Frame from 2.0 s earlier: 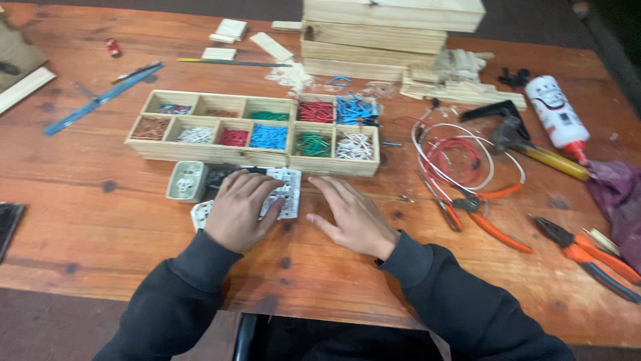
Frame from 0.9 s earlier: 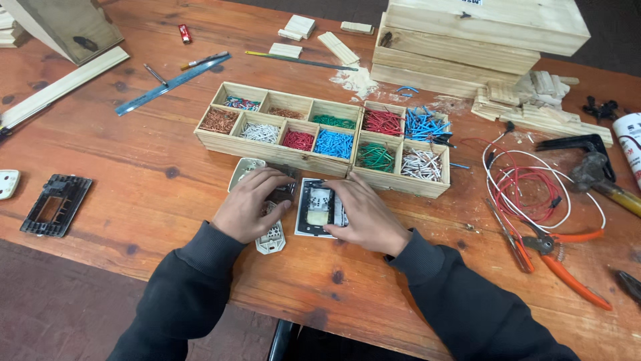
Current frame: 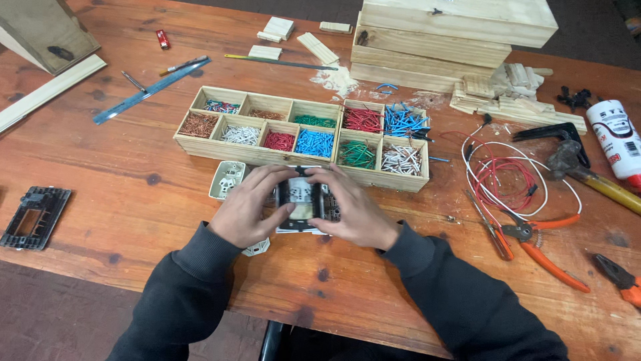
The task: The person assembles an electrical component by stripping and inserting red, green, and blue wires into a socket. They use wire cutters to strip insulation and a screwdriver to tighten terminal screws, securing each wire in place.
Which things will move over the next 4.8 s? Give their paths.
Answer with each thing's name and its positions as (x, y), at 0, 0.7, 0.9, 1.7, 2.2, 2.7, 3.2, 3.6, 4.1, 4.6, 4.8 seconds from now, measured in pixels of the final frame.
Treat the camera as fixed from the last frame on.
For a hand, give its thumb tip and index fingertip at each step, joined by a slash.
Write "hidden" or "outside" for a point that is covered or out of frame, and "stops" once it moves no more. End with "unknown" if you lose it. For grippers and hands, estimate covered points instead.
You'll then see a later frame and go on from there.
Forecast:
black-framed socket with white faceplate: (301, 202) (389, 230) (398, 233) (404, 233) (407, 232) (401, 243) (402, 242) (410, 236) (416, 240) stops
white rectangular triple switch module: hidden (325, 209) (307, 203) stops
left hand: (291, 207)/(295, 176) (325, 228)/(331, 180) (305, 222)/(319, 176) (407, 260)/(412, 205) (406, 258)/(415, 211) (403, 269)/(405, 219) (394, 228)/(391, 206) (412, 234)/(413, 212) (430, 242)/(425, 221) (440, 237)/(444, 229) (448, 234)/(450, 233)
right hand: (312, 223)/(309, 180) (401, 252)/(401, 216) (411, 257)/(412, 220) (415, 259)/(420, 213) (416, 258)/(422, 219) (415, 262)/(415, 218) (402, 221)/(398, 203) (439, 254)/(435, 231) (479, 217)/(489, 211) (468, 213)/(462, 217) (450, 217)/(449, 218)

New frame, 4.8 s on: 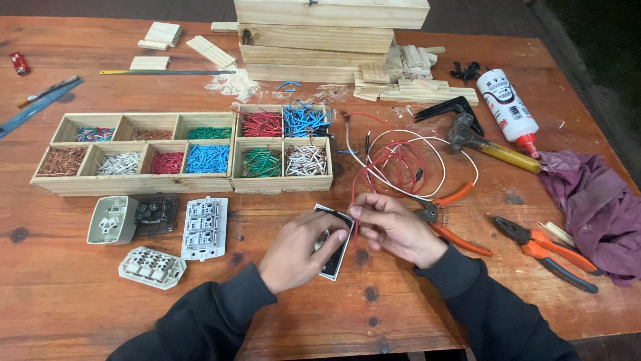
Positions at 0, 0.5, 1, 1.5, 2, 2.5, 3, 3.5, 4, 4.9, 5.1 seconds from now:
orange-handled spring cutters: (443, 217) (443, 217) (443, 217) (440, 217) (412, 230) (422, 236) (378, 241) (387, 232) (363, 239) (335, 231) (340, 238)
coil of red wire: (395, 168) (391, 166) (383, 165) (380, 168) (387, 173) (383, 178) (383, 183) (378, 183) (378, 181) (367, 187) (368, 186)
thin orange-handled screwdriver: (397, 214) (397, 214) (378, 215) (379, 233) stops
left hand: (344, 233)/(348, 230) (327, 229)/(334, 234) (299, 222)/(303, 226) (293, 220)/(296, 220) (318, 216)/(318, 214) (302, 205)/(305, 203) (295, 197)/(309, 204) (326, 214)/(326, 209) (310, 205)/(323, 195) (297, 210)/(301, 213) (295, 212)/(307, 212)
right hand: (352, 211)/(352, 212) (344, 209)/(337, 205) (389, 243)/(397, 213) (425, 245)/(442, 209) (418, 261)/(422, 227) (427, 269)/(434, 221) (386, 264)/(381, 252) (393, 254)/(396, 258) (365, 260)/(365, 263) (333, 257)/(330, 248) (336, 258)/(338, 255)

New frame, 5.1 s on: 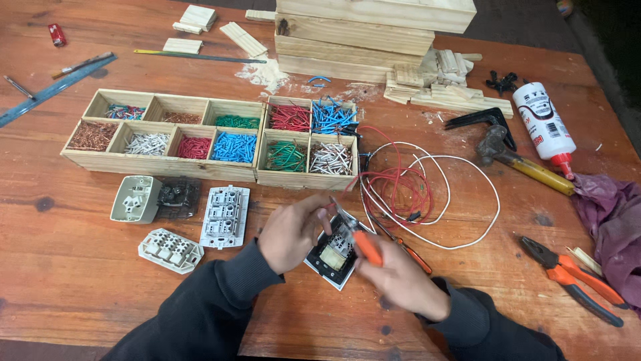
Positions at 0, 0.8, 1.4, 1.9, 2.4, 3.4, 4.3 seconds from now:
orange-handled spring cutters: (363, 243) (384, 215) (396, 217) (362, 249) (361, 247) (367, 261) (365, 254)
coil of red wire: (398, 193) (403, 191) (428, 175) stops
short red wire piece: (330, 205) (333, 231) (327, 228) (326, 211) (332, 210) (330, 224) (337, 213)
left hand: (320, 211)/(332, 213) (325, 223)/(334, 235) (324, 227)/(325, 235) (321, 215)/(327, 214) (330, 218)/(332, 210) (337, 226)/(334, 246) (335, 216)/(335, 237)
right hand: (356, 262)/(359, 259) (372, 241)/(369, 220) (389, 245)/(397, 217) (355, 277)/(355, 260) (353, 273)/(357, 265) (365, 281)/(363, 266) (359, 276)/(356, 262)

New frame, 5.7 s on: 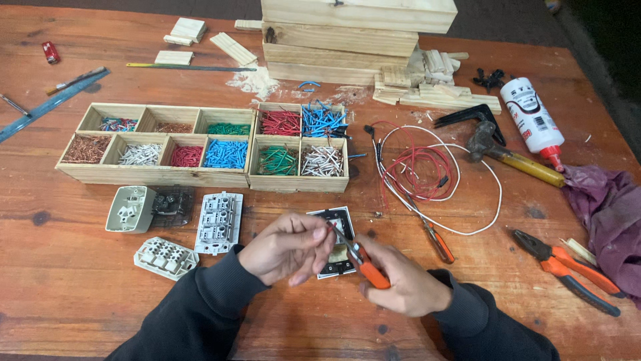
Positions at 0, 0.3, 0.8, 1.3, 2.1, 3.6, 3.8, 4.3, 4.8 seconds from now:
orange-handled spring cutters: (365, 264) (359, 250) (353, 248) (360, 255) (368, 245) (390, 250) stops
short red wire piece: (329, 226) (328, 212) (328, 214) (328, 217) (329, 210) (197, 189) (152, 182) (131, 174) hidden
short red wire piece: hidden hidden hidden hidden hidden hidden hidden (183, 154) (257, 195)
left hand: (327, 232)/(326, 252) (329, 220)/(331, 226) (315, 218)/(322, 208) (327, 219)/(331, 238) (325, 211)/(333, 228) (192, 192)/(207, 195) (145, 185)/(166, 189) (126, 175)/(145, 181) (194, 196)/(207, 197)
right hand: (362, 286)/(354, 267) (354, 272)/(348, 256) (346, 269)/(357, 259) (354, 280)/(337, 254) (369, 281)/(359, 266) (264, 258)/(270, 248) (258, 250)/(264, 244) (187, 156)/(184, 151) (263, 196)/(256, 190)

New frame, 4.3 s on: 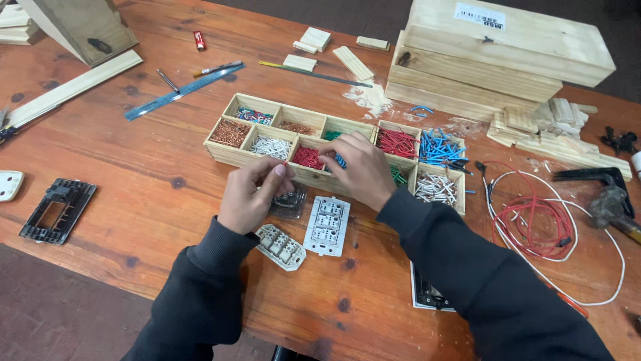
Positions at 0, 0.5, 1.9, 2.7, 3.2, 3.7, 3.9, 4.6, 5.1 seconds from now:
short red wire piece: (285, 167) hidden (449, 275) (459, 281) (453, 278) (457, 273) (456, 274) (457, 274) (444, 265)
short red wire piece: (320, 156) (389, 212) (467, 277) (466, 284) (464, 281) hidden hidden hidden hidden
left hand: (283, 167)/(294, 176) (335, 200)/(342, 202) (451, 276)/(443, 278) (449, 274)/(442, 281) (461, 281)/(450, 276) (455, 275)/(441, 275) (458, 279)/(444, 277) (457, 281)/(439, 281) (443, 264)/(435, 269)
right hand: (323, 159)/(322, 154) (395, 214)/(389, 207) (470, 283)/(469, 278) (469, 287)/(469, 288) (469, 286)/(469, 285) (468, 285)/(463, 266) (468, 283)/(462, 274) (463, 283)/(464, 278) (498, 270)/(490, 253)

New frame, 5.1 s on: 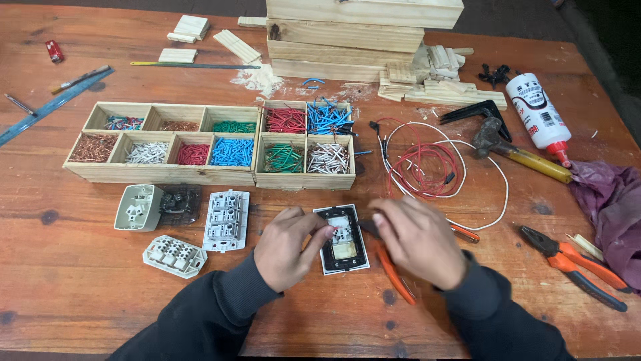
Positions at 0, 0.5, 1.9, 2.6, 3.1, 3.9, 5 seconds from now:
orange-handled spring cutters: (391, 247) (392, 242) (326, 222) (326, 224) (326, 224) (387, 235) (396, 254)
short red wire piece: (332, 230) (322, 230) hidden hidden hidden (316, 242) (341, 237)
left hand: (329, 229)/(325, 235) (315, 229)/(318, 230) (301, 242)/(299, 248) (302, 244)/(299, 248) (303, 244)/(299, 248) (312, 243)/(316, 247) (343, 242)/(344, 235)
right hand: (378, 220)/(370, 206) (397, 235)/(395, 220) (336, 227)/(336, 223) (334, 229)/(335, 226) (328, 229)/(329, 226) (383, 234)/(398, 235) (347, 235)/(343, 228)

